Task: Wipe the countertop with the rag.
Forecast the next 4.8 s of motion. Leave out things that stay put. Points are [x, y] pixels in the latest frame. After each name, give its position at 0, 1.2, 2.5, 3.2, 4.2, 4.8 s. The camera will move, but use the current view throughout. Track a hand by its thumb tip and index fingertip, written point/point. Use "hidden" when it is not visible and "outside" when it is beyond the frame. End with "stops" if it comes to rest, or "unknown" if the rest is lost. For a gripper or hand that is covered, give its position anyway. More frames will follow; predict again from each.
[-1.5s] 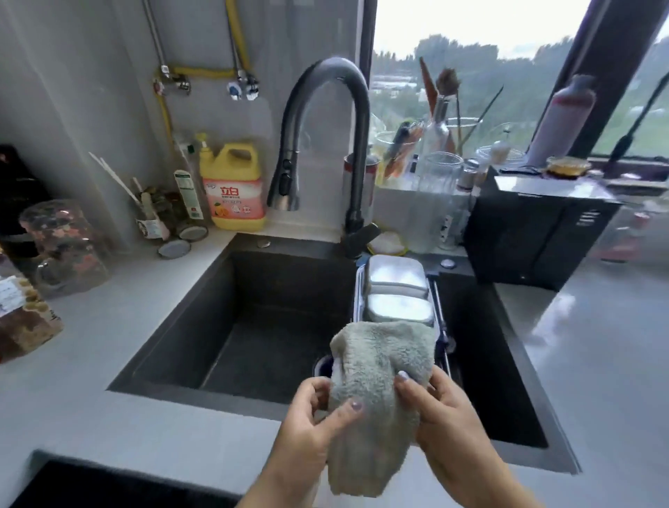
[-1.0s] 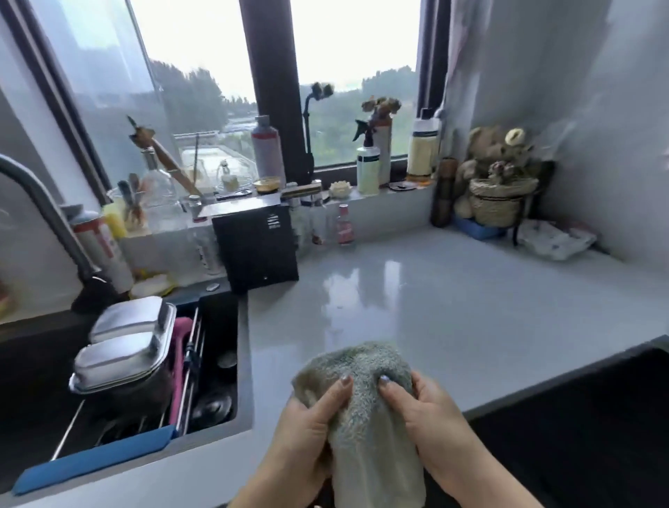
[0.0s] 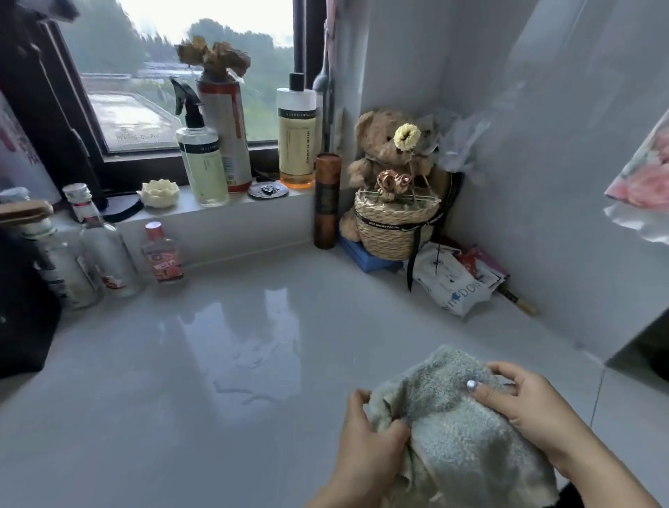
grey-green rag: [455, 435] [395, 365] [290, 321] [269, 304] [180, 364] [169, 365]
left hand: [401, 420]/[383, 408] [270, 464]/[243, 440] outside/[114, 470] [114, 500]/[89, 463] [135, 471]/[82, 444] outside
right hand: [461, 385]/[471, 364] [340, 366]/[359, 331] [248, 323]/[252, 315] [271, 251]/[274, 259] [114, 385]/[113, 371] [159, 333]/[167, 333]

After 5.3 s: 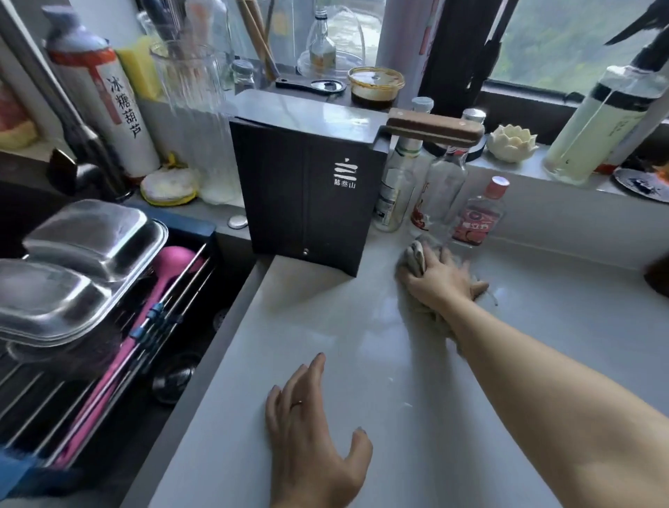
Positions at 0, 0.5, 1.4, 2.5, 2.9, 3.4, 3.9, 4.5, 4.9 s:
grey-green rag: [434, 281] [423, 314] [413, 480] outside outside outside [464, 439] [369, 399] [435, 365]
left hand: [360, 435]/[322, 354] [364, 440]/[325, 357] outside/[338, 440] outside outside outside/[365, 487] outside/[226, 427] [215, 477]/[222, 401] [210, 456]/[212, 388]
right hand: [403, 268]/[417, 244] [375, 301]/[382, 278] [394, 465]/[407, 449] outside outside outside/[578, 481] [502, 402]/[487, 399] [347, 380]/[360, 352] [422, 333]/[440, 326]

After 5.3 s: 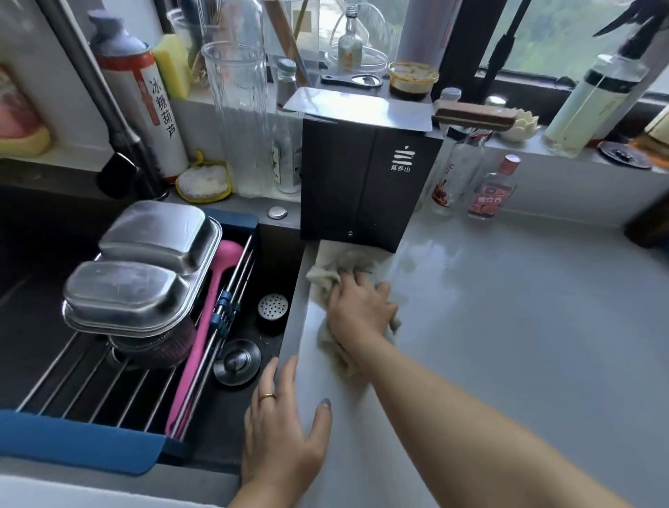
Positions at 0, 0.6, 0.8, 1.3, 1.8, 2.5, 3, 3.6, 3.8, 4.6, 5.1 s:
grey-green rag: [350, 309] [320, 301] [314, 318] [661, 489] [402, 400] [278, 400] outside outside outside [274, 389] outside
left hand: [326, 403]/[295, 348] [322, 401]/[289, 349] [316, 401]/[285, 347] [330, 435]/[288, 369] [301, 459]/[260, 397] [239, 480]/[208, 402] [472, 480]/[436, 390] [541, 497]/[478, 415] [460, 489]/[422, 415] [236, 460]/[213, 391] [485, 432]/[442, 359]
right hand: [337, 283]/[338, 276] [311, 282]/[309, 274] [324, 282]/[318, 284] outside/[654, 436] [386, 369]/[391, 342] [283, 351]/[275, 367] outside outside outside [271, 379]/[271, 351] outside

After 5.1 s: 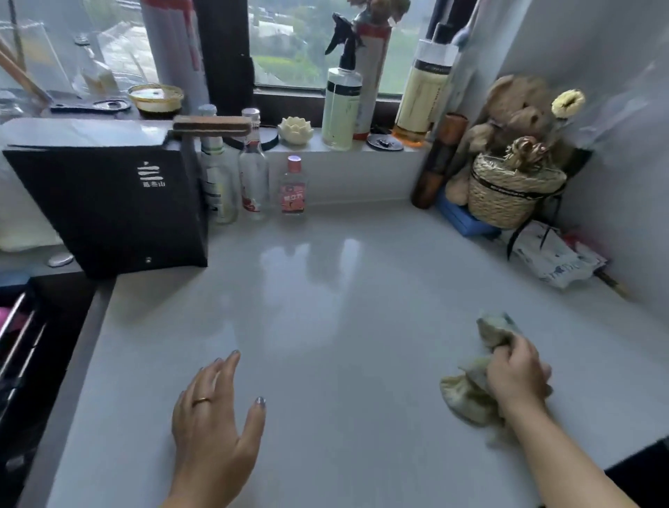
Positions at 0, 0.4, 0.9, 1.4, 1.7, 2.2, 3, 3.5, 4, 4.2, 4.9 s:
grey-green rag: [489, 377] [589, 344] [450, 280] [331, 268] [317, 251] [209, 320] outside [349, 411] [417, 388] [488, 361] [542, 362]
white wipes packet: [550, 255] [550, 255] [520, 250] [508, 250] stops
left hand: [259, 404]/[238, 353] [382, 361]/[343, 331] [332, 369]/[288, 351] [288, 392]/[247, 378] [229, 415]/[193, 399] [142, 422]/[116, 395] outside outside/[175, 451] [414, 400]/[368, 358] [470, 381]/[424, 343] [485, 366]/[444, 332]
right hand: [506, 344]/[503, 344] [579, 317]/[577, 312] [439, 265]/[437, 256] [322, 258]/[316, 246] [305, 241]/[300, 229] [186, 309]/[180, 285] outside/[12, 484] [338, 378]/[332, 348] [413, 414]/[405, 383] [486, 353]/[479, 335] [532, 340]/[524, 320]

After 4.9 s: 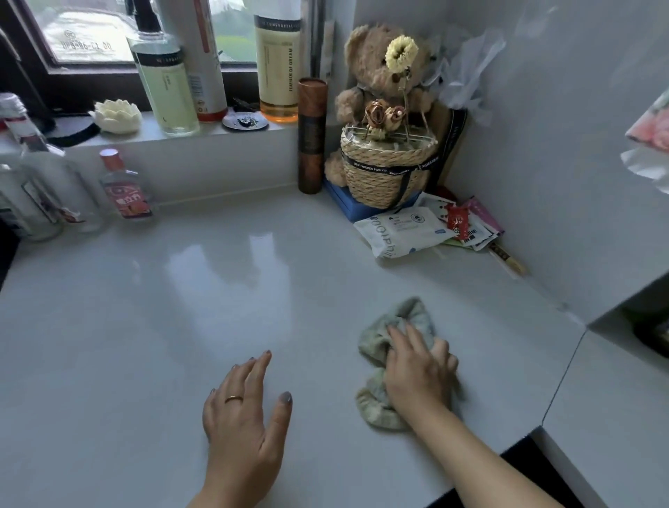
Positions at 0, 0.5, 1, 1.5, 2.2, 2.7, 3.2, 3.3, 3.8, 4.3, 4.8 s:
grey-green rag: [402, 364] [290, 330] [188, 342] [244, 256] [110, 366] [424, 408] [481, 397] [480, 397] outside outside outside
left hand: [283, 398]/[269, 352] [185, 430]/[173, 382] [111, 444]/[83, 403] [72, 411]/[49, 389] [52, 421]/[51, 390] [160, 484]/[164, 414] [266, 487]/[244, 430] [269, 487]/[245, 426] outside outside outside
right hand: [391, 340]/[388, 316] [285, 319]/[284, 296] [179, 335]/[178, 307] [238, 240]/[242, 233] [146, 344]/[145, 319] [438, 379]/[433, 354] [462, 369]/[457, 341] [463, 370]/[457, 340] outside/[218, 489] outside outside

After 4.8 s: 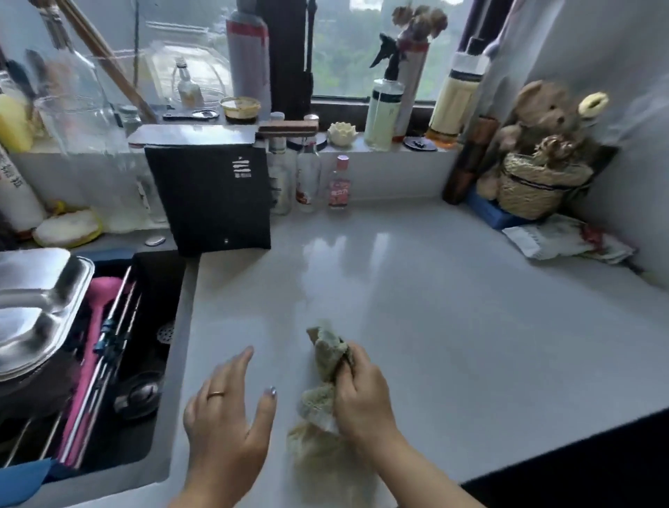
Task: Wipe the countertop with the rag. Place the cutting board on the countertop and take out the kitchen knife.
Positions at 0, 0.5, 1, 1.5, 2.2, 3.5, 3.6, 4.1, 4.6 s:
grey-green rag: [326, 403] [617, 360] [652, 338] [668, 341] stops
left hand: [270, 392]/[254, 344] [521, 355]/[478, 328] [554, 336]/[522, 307] [550, 391]/[534, 359] unknown
right hand: [341, 358]/[327, 359] [625, 331]/[618, 312] [631, 324]/[645, 301] [649, 464]/[653, 445] unknown

